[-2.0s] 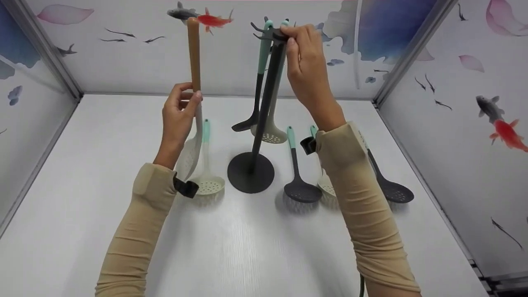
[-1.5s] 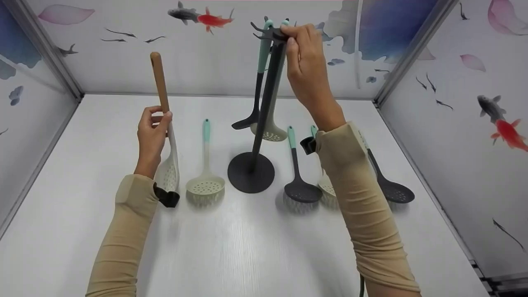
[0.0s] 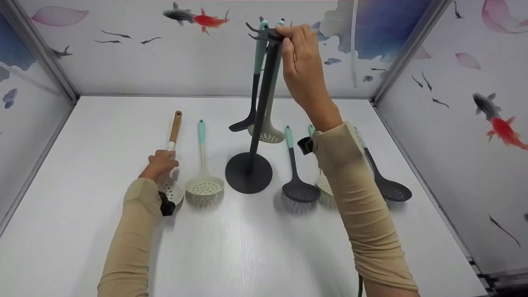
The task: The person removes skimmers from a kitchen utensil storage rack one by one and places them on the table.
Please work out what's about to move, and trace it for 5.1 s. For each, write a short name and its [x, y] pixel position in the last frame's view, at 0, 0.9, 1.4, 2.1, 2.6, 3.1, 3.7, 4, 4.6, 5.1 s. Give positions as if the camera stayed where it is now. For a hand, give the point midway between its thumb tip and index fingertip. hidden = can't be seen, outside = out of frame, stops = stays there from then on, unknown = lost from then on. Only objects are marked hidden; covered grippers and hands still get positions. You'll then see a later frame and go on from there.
white skimmer with wooden handle: [169, 157] [166, 161] [163, 160] [166, 163] [165, 167] [160, 153] stops
black skimmer with teal handle: [256, 80] [256, 80] [256, 80] [256, 80] [256, 80] [256, 80] [255, 79] [248, 82] [239, 89] [238, 91]
left hand: [180, 158] [177, 160] [174, 166] [179, 171] [184, 167] [219, 125] [259, 72] [259, 73] [248, 80] [247, 80]
right hand: [285, 39] [284, 40] [285, 39] [285, 39] [285, 40] [284, 39] [283, 39] [275, 39] [283, 37] [270, 44]

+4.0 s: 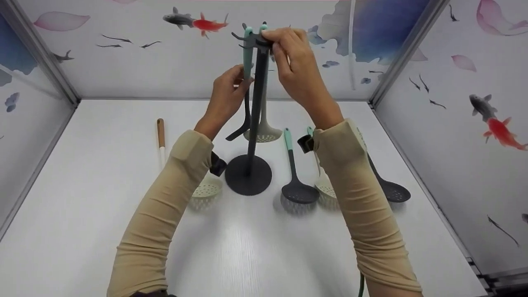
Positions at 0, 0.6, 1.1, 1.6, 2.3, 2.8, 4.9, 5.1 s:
black skimmer with teal handle: [247, 85] [236, 92] [236, 93] [233, 93] [206, 94] [151, 107] hidden [118, 161]
left hand: [257, 75] [246, 82] [245, 83] [245, 80] [216, 79] [160, 89] unknown

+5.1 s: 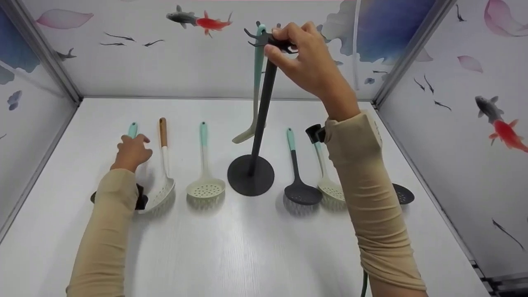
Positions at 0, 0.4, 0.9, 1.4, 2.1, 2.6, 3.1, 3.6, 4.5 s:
cream skimmer with teal handle: [256, 89] [256, 89] [249, 95] [235, 100] [235, 107] [234, 105] [227, 101] [194, 93] hidden
left hand: [159, 142] [223, 99] [255, 87] [245, 90] [246, 95] [245, 91] [240, 87] [204, 79] unknown

